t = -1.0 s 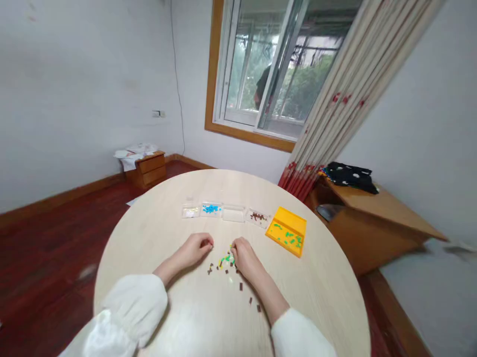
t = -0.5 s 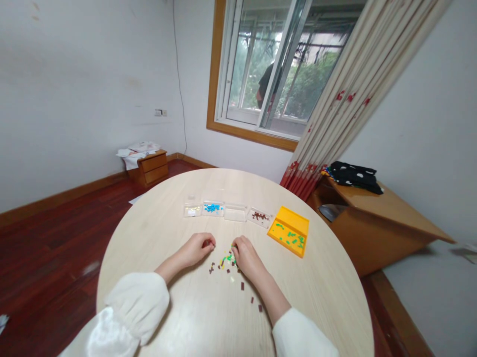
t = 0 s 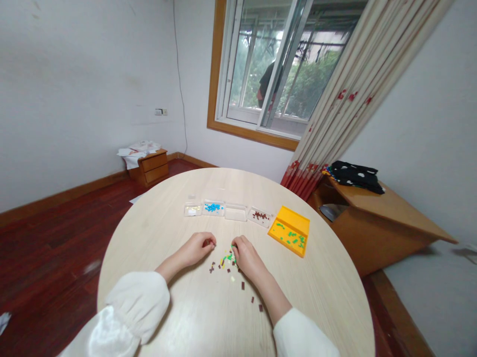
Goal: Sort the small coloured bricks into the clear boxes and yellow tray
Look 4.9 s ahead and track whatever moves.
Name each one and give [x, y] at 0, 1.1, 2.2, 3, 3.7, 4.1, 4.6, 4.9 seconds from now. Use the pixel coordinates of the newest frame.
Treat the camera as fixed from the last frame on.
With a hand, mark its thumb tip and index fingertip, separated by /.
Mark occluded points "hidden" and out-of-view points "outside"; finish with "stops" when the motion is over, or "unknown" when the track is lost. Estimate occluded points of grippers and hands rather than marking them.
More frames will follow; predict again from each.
thin pale yellow brick: hidden [235, 244] [235, 244] [235, 244] [241, 210] [238, 211] [238, 211] hidden
left hand: [213, 245]/[216, 248] [216, 240]/[213, 246] [225, 239]/[222, 244] [224, 251]/[227, 249] [223, 251]/[227, 255] [225, 236]/[221, 236] [224, 235]/[218, 234] [223, 245]/[224, 248]
right hand: [236, 248]/[231, 248] [298, 232]/[295, 232] [247, 226]/[243, 227] [237, 247]/[230, 243] [243, 211]/[239, 212] [231, 227]/[224, 227] [226, 228]/[223, 231] [243, 202]/[237, 200]

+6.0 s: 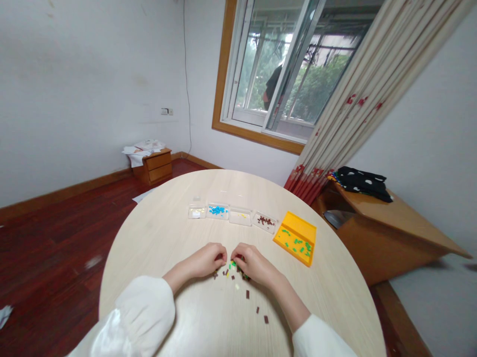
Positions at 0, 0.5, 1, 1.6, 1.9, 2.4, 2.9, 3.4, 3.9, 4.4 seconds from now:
bright yellow brick: [225, 262] [225, 255] [225, 252] hidden hidden hidden hidden hidden [227, 243] [227, 246]
left hand: [221, 262]/[225, 267] [222, 255]/[228, 258] [222, 253]/[226, 257] [228, 258]/[233, 262] [228, 261]/[233, 264] [229, 262]/[233, 266] [228, 255]/[231, 259] [229, 242]/[225, 244] stops
right hand: [237, 258]/[230, 262] [236, 260]/[228, 264] [237, 260]/[228, 264] [240, 258]/[234, 262] [240, 261]/[232, 267] [241, 260]/[234, 265] [248, 217]/[243, 218] [247, 222]/[241, 220] [226, 246]/[223, 245] [228, 246]/[224, 250]

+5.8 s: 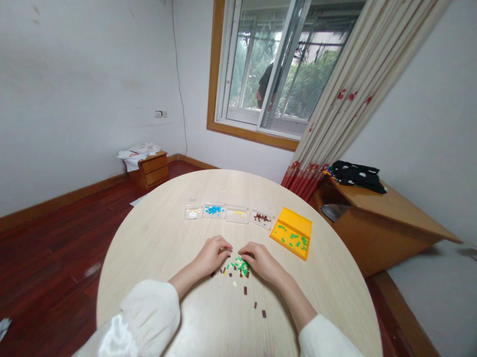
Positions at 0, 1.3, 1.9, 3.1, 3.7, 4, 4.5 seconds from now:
left hand: [229, 252]/[234, 251] [237, 258]/[240, 261] [235, 258]/[238, 260] [244, 248]/[243, 254] [234, 258]/[239, 263] stops
right hand: [243, 255]/[236, 257] [254, 257]/[248, 256] [256, 256]/[251, 260] [244, 251]/[238, 252] [293, 233]/[290, 230] [255, 267]/[248, 266] [254, 266]/[248, 265]

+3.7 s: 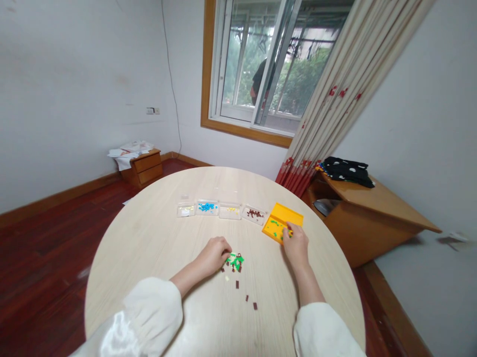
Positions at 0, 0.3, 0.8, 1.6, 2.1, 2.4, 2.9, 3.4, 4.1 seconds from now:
long green brick: hidden [242, 260] [245, 259] [275, 224] hidden hidden hidden hidden hidden
right hand: [285, 228]/[282, 224] [248, 261]/[241, 261] [247, 260]/[241, 260] [275, 228]/[272, 228] [244, 253]/[239, 253] [244, 255]/[240, 259] [245, 252]/[242, 257] [242, 252]/[241, 255] [235, 248]/[232, 255]

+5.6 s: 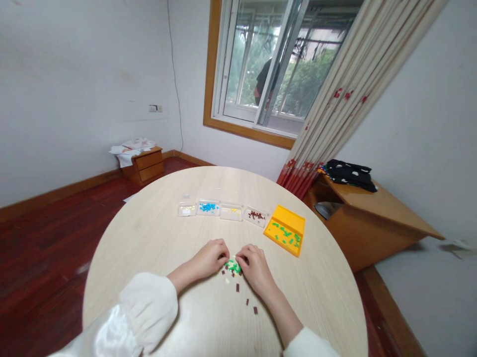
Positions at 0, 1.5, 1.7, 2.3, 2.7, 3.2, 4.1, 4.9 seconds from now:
left hand: [225, 258]/[229, 262] [208, 229]/[211, 230] [225, 253]/[229, 254] [224, 253]/[228, 258] [224, 253]/[229, 256] [225, 251]/[228, 254] [232, 251]/[234, 253] [177, 213]/[179, 215]
right hand: [238, 257]/[234, 260] [235, 260]/[229, 262] [235, 260]/[230, 263] [234, 261]/[228, 262] [234, 261]/[230, 264] [238, 259]/[233, 262] [230, 251]/[228, 250] [279, 226]/[278, 227]

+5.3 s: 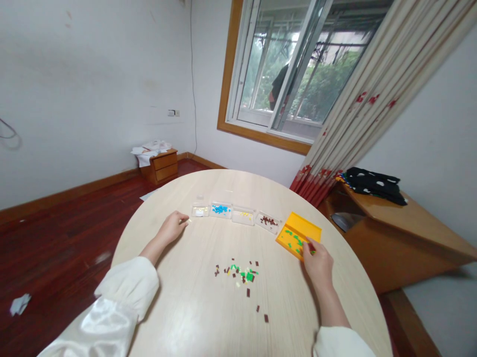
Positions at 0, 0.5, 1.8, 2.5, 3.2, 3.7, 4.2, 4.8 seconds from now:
small cream brick: [189, 221] [192, 212] hidden hidden hidden hidden hidden hidden
small brown brick: [256, 263] [256, 263] [256, 251] [260, 232] [261, 221] hidden hidden hidden
left hand: [187, 222]/[189, 220] [192, 211]/[193, 214] [233, 259]/[237, 264] [233, 249]/[233, 250] [232, 241]/[226, 246] [218, 269]/[221, 262] [213, 267]/[220, 270] [219, 247]/[220, 249]
right hand: [305, 241]/[304, 238] [301, 243]/[297, 240] [259, 250]/[255, 252] [262, 234]/[256, 232] [260, 223]/[258, 226] [260, 241]/[255, 240] [215, 280]/[213, 276] [218, 273]/[216, 277]

